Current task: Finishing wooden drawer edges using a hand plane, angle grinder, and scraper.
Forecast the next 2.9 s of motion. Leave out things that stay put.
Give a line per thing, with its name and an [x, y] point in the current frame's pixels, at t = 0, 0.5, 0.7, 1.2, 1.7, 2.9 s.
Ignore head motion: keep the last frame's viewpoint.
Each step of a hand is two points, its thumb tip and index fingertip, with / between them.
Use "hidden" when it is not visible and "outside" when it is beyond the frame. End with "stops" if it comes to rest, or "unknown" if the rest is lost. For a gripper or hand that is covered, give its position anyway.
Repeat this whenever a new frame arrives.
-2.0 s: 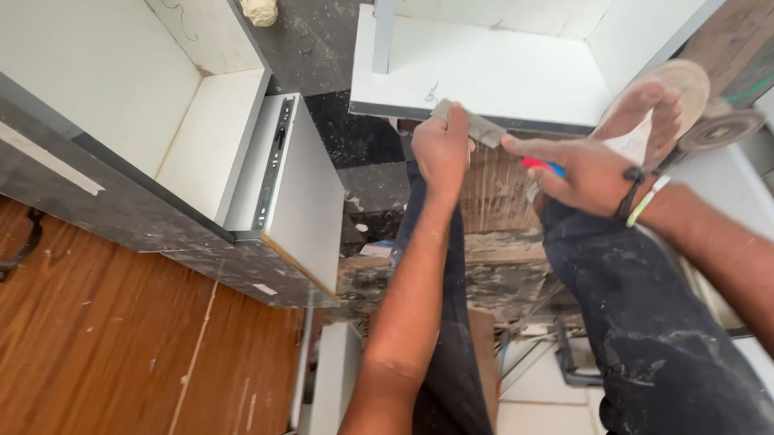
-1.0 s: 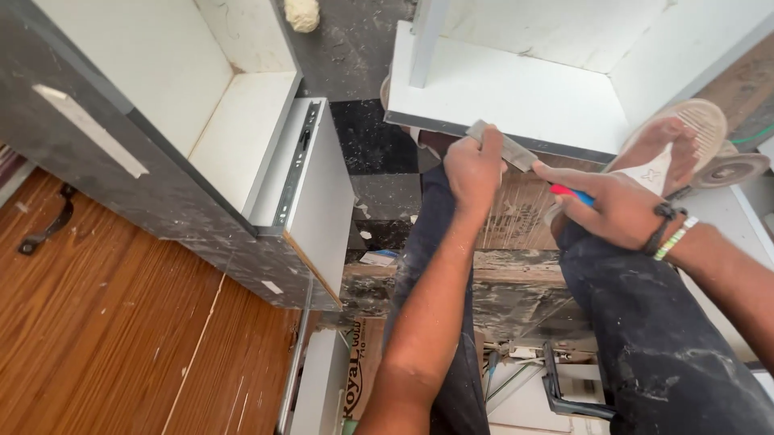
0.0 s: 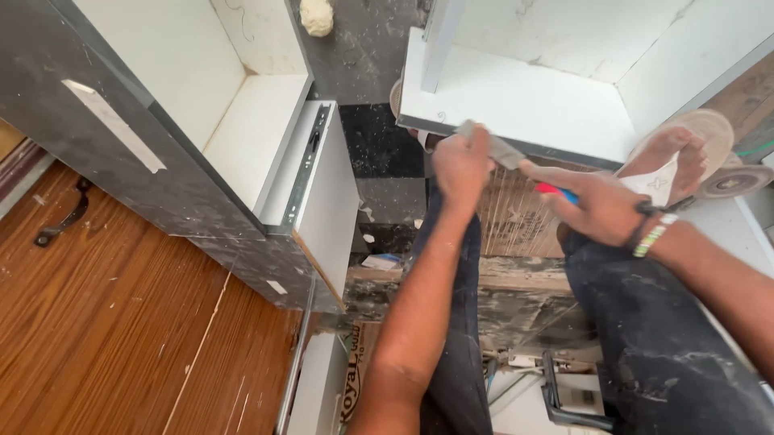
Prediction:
scraper with blue and red handle: [528, 169] [501, 163] [505, 162] [494, 150] [478, 144] hidden
white wooden drawer with dark gray front: [556, 42] [556, 42] [556, 42] [556, 42] [556, 42] [647, 34]
left hand: [481, 121]/[485, 147] [456, 118]/[465, 143] [461, 116]/[464, 139] [445, 107]/[452, 136] [429, 103]/[442, 133] [453, 175]/[437, 150]
right hand: [540, 202]/[521, 164] [523, 193]/[502, 154] [522, 189]/[502, 147] [517, 182]/[499, 145] [489, 163]/[462, 129] [762, 88]/[743, 69]

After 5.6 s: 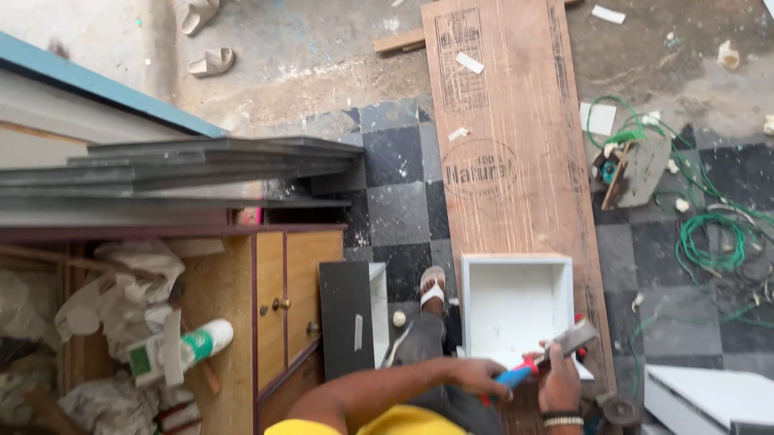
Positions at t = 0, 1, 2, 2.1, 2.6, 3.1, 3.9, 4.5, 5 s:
scraper with blue and red handle: [541, 360] [591, 395] [486, 278] [463, 254] [346, 211] [281, 180] [274, 120] [263, 194] [258, 246]
left hand: [512, 396]/[508, 398] [594, 406]/[600, 390] [464, 234]/[472, 228] [434, 218]/[443, 210] [296, 204]/[305, 194] [241, 193]/[245, 192] [268, 220]/[282, 210] [235, 219]/[240, 210] [242, 271]/[245, 268]

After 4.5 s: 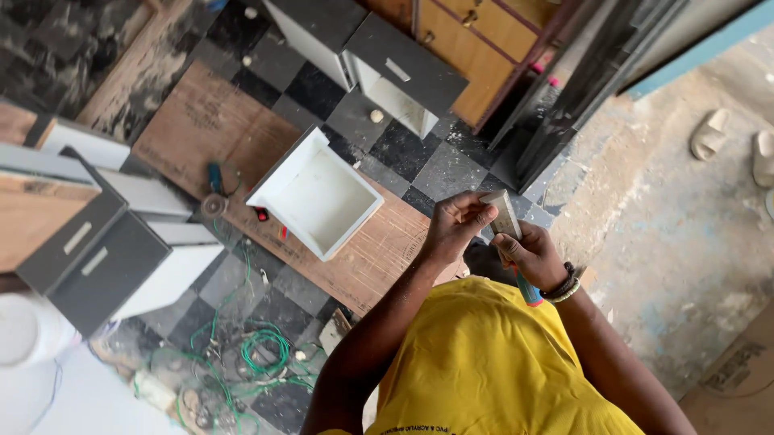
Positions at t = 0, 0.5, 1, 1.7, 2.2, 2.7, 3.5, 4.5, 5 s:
scraper with blue and red handle: [514, 245] [439, 210] [464, 221] [502, 245] [362, 300] [216, 320] [153, 416] [280, 384] [318, 356]
left hand: [489, 210]/[494, 197] [410, 196]/[408, 181] [422, 212]/[421, 206] [455, 262]/[455, 262] [346, 336]/[349, 329] [430, 381]/[435, 372] [404, 306]/[409, 297] [364, 333]/[368, 323] [341, 311]/[356, 307]
right hand: [498, 238]/[496, 243] [431, 219]/[434, 218] [462, 232]/[467, 232] [504, 252]/[512, 246] [371, 307]/[374, 300] [206, 344]/[217, 334] outside/[171, 430] [294, 389]/[297, 378] [325, 359]/[327, 351]

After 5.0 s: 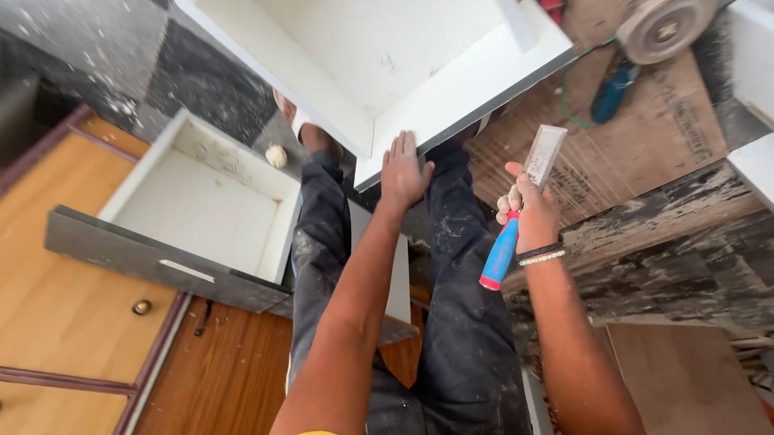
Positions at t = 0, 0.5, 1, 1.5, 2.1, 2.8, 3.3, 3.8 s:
scraper with blue and red handle: [520, 205] [505, 199] [502, 202] [493, 197] [492, 199] [484, 187] [485, 159] [478, 214]
left hand: [431, 166]/[407, 132] [420, 175]/[397, 147] [391, 182]/[373, 173] [394, 194]/[378, 184] [458, 158]/[427, 119] [473, 204]/[480, 214] [488, 224]/[483, 248] [449, 234]/[439, 232]
right hand: [522, 177]/[509, 169] [504, 170]/[490, 164] [498, 173]/[485, 169] [487, 169]/[475, 166] [487, 170]/[474, 167] [480, 155]/[469, 153] [474, 128]/[461, 142] [480, 213]/[465, 211]

